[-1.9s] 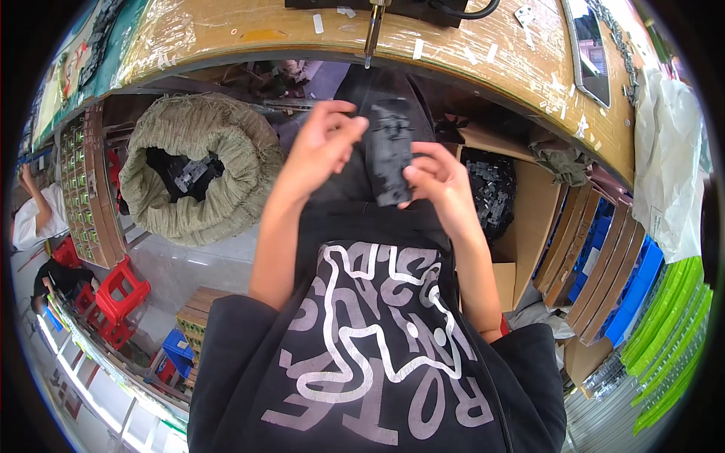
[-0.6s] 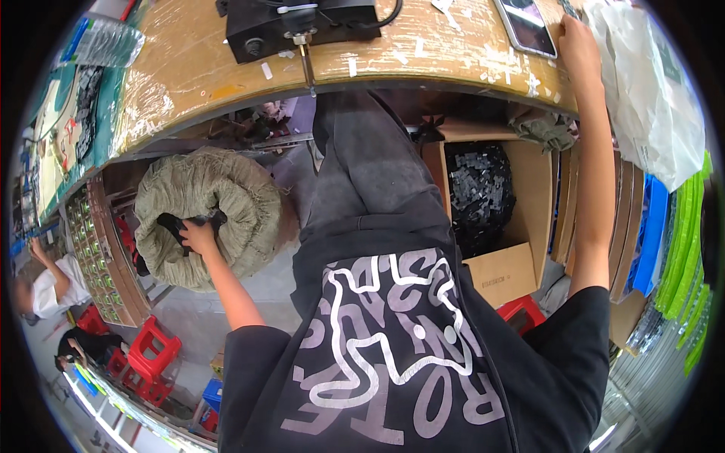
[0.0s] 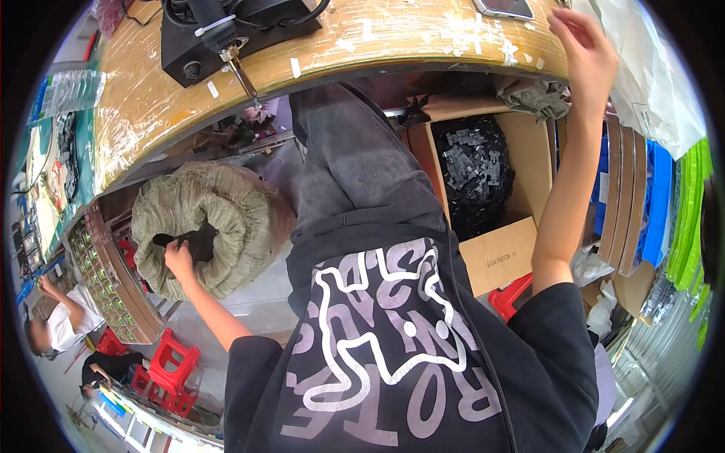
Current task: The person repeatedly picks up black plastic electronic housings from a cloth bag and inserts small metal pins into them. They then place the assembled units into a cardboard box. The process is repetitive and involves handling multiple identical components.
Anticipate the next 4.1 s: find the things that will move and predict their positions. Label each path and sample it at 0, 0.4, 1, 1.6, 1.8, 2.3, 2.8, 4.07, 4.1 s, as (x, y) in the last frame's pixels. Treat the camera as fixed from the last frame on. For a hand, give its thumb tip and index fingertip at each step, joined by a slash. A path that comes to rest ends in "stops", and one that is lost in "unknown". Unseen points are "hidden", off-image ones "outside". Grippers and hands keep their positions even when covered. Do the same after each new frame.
black plastic housing: (197, 245) (184, 250) (363, 199) (287, 199) (282, 201) (277, 208) (281, 226) (303, 178) (302, 177)
small metal pin: hidden (472, 100) (369, 166) (362, 182) (360, 175) (356, 179) (354, 173) (275, 113) (275, 111)
left hand: (185, 242)/(177, 242) (189, 252)/(179, 235) (361, 219)/(353, 197) (308, 210)/(292, 176) (300, 213)/(285, 179) (292, 231)/(271, 185) (305, 249)/(268, 203) (283, 147)/(280, 134) (283, 144)/(279, 130)
right hand: (560, 24)/(557, 13) (479, 103)/(481, 90) (376, 171)/(379, 146) (367, 191)/(376, 172) (363, 186)/(372, 171) (362, 190)/(372, 177) (357, 184)/(361, 170) (331, 205)/(319, 179) (330, 202)/(319, 176)

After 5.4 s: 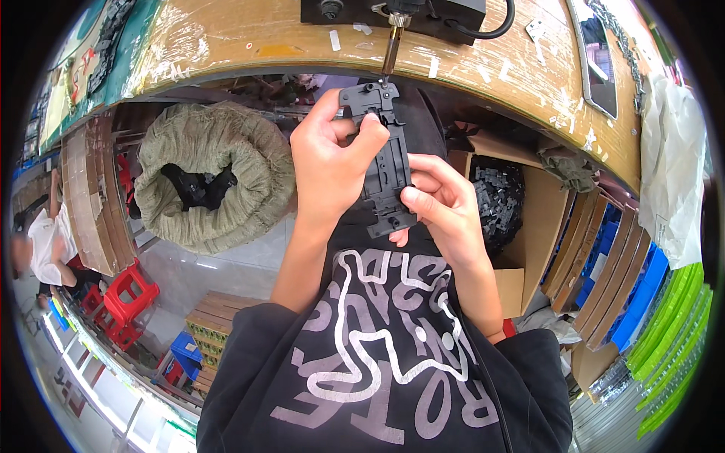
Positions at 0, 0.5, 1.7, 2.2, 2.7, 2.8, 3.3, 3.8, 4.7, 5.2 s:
black plastic housing: (382, 159) (382, 155) (376, 161) (384, 163) (382, 155) (381, 154) (382, 154) (459, 157) hidden hidden
left hand: (376, 121)/(372, 104) (374, 117)/(370, 101) (370, 122)/(365, 109) (381, 121)/(376, 107) (378, 111)/(374, 100) (376, 110)/(373, 99) (374, 109)/(373, 96) (259, 138)/(257, 138) (216, 183)/(205, 177) (217, 190)/(194, 193)
right hand: (406, 193)/(394, 164) (406, 188)/(395, 160) (400, 188)/(387, 165) (410, 191)/(395, 166) (410, 181)/(397, 159) (411, 182)/(396, 158) (409, 183)/(395, 156) (471, 167)/(470, 162) (631, 121)/(638, 108) (617, 106)/(620, 93)

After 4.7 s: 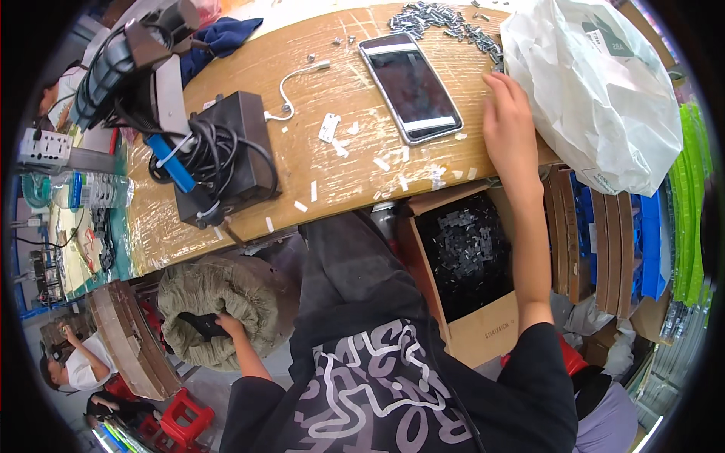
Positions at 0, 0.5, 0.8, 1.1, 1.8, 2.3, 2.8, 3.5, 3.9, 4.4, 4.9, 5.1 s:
black plastic housing: hidden (212, 324) (209, 321) (207, 318) (236, 315) (195, 325) (222, 318) (323, 329) (328, 334) (320, 340) (296, 299) (284, 293)
small metal pin: hidden hidden hidden hidden hidden (480, 72) (467, 78) (332, 315) (340, 316) (330, 306) (278, 253) (261, 245)
left hand: (227, 315)/(218, 312) (228, 320)/(211, 327) (218, 314)/(199, 320) (214, 312)/(199, 317) (234, 312)/(229, 315) (189, 322)/(184, 325) (218, 316)/(203, 303) (328, 344)/(328, 312) (328, 344)/(333, 317) (310, 312)/(329, 299) (278, 273)/(283, 262) (267, 262)/(268, 258)
right hand: (496, 103)/(495, 84) (483, 98)/(476, 84) (476, 94)/(464, 81) (489, 84)/(476, 66) (482, 80)/(486, 78) (484, 77)/(488, 77) (468, 93)/(470, 88) (346, 314)/(342, 307) (353, 316)/(348, 309) (337, 298)/(329, 295) (308, 272)/(308, 255) (304, 307)/(302, 285)

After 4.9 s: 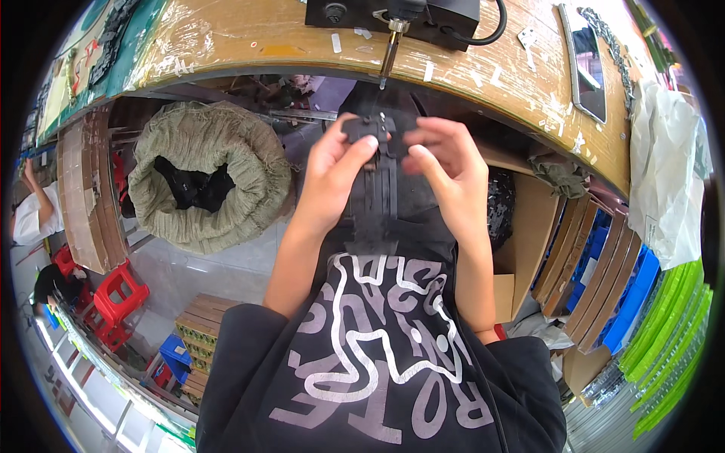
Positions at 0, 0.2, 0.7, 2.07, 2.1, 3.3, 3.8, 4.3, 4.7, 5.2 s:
black plastic housing: (375, 181) (370, 167) (372, 163) (373, 164) (373, 164) (373, 156) (374, 154) (373, 161) (376, 162) (492, 198)
small metal pin: (382, 116) (373, 93) hidden hidden hidden hidden hidden hidden hidden hidden
left hand: (370, 139)/(378, 129) (367, 117)/(368, 113) (371, 113)/(372, 110) (373, 112)/(372, 108) (373, 112)/(372, 107) (372, 105)/(375, 96) (373, 104)/(377, 91) (371, 111)/(371, 108) (375, 111)/(373, 110) (210, 167)/(209, 168)
right hand: (412, 155)/(416, 136) (397, 195)/(393, 167) (393, 197)/(393, 165) (397, 195)/(396, 165) (398, 195)/(396, 164) (397, 187)/(396, 158) (399, 184)/(397, 155) (396, 190)/(395, 162) (399, 194)/(399, 162) (492, 200)/(499, 197)

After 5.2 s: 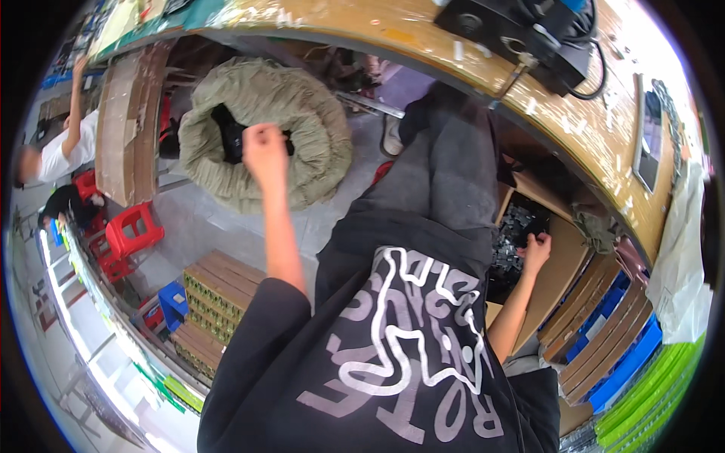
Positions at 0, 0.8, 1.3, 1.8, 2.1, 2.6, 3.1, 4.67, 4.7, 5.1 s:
black plastic housing: hidden hidden (246, 145) (381, 199) (452, 230) (436, 205) (427, 216) (448, 190) (451, 187) (464, 175)
small metal pin: hidden hidden hidden hidden (551, 219) (499, 231) (498, 227) (464, 124) (467, 120) (480, 104)
left hand: (274, 127)/(272, 129) (238, 131)/(221, 129) (234, 162)/(229, 149) (349, 183)/(403, 156) (437, 225)/(488, 222) (448, 213)/(440, 153) (439, 231)/(431, 186) (454, 155)/(456, 138) (455, 150)/(456, 134) (468, 131)/(467, 115)
right hand: (530, 235)/(537, 234) (672, 158)/(677, 154) (670, 128)/(671, 126) (619, 203)/(629, 200) (550, 225)/(564, 219) (499, 237)/(513, 232) (500, 234)/(510, 229) (485, 199)/(486, 167) (482, 203)/(482, 170) (476, 212)/(475, 176)

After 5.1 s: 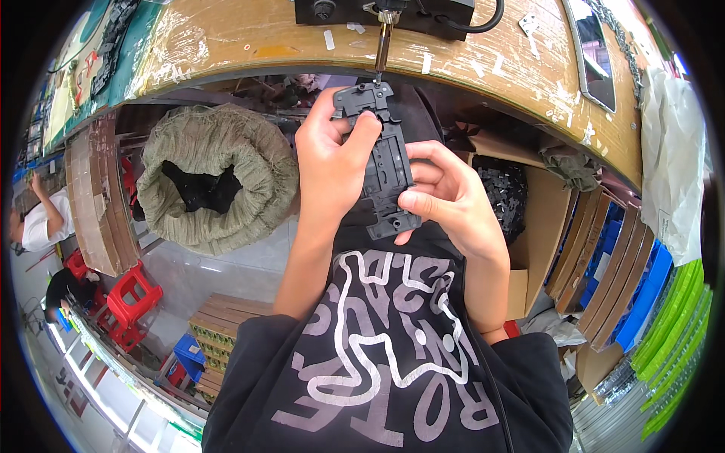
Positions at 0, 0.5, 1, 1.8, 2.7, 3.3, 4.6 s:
right hand: (402, 197)/(396, 158) (403, 198)/(396, 156) (404, 195)/(395, 155) (403, 185)/(394, 149) stops

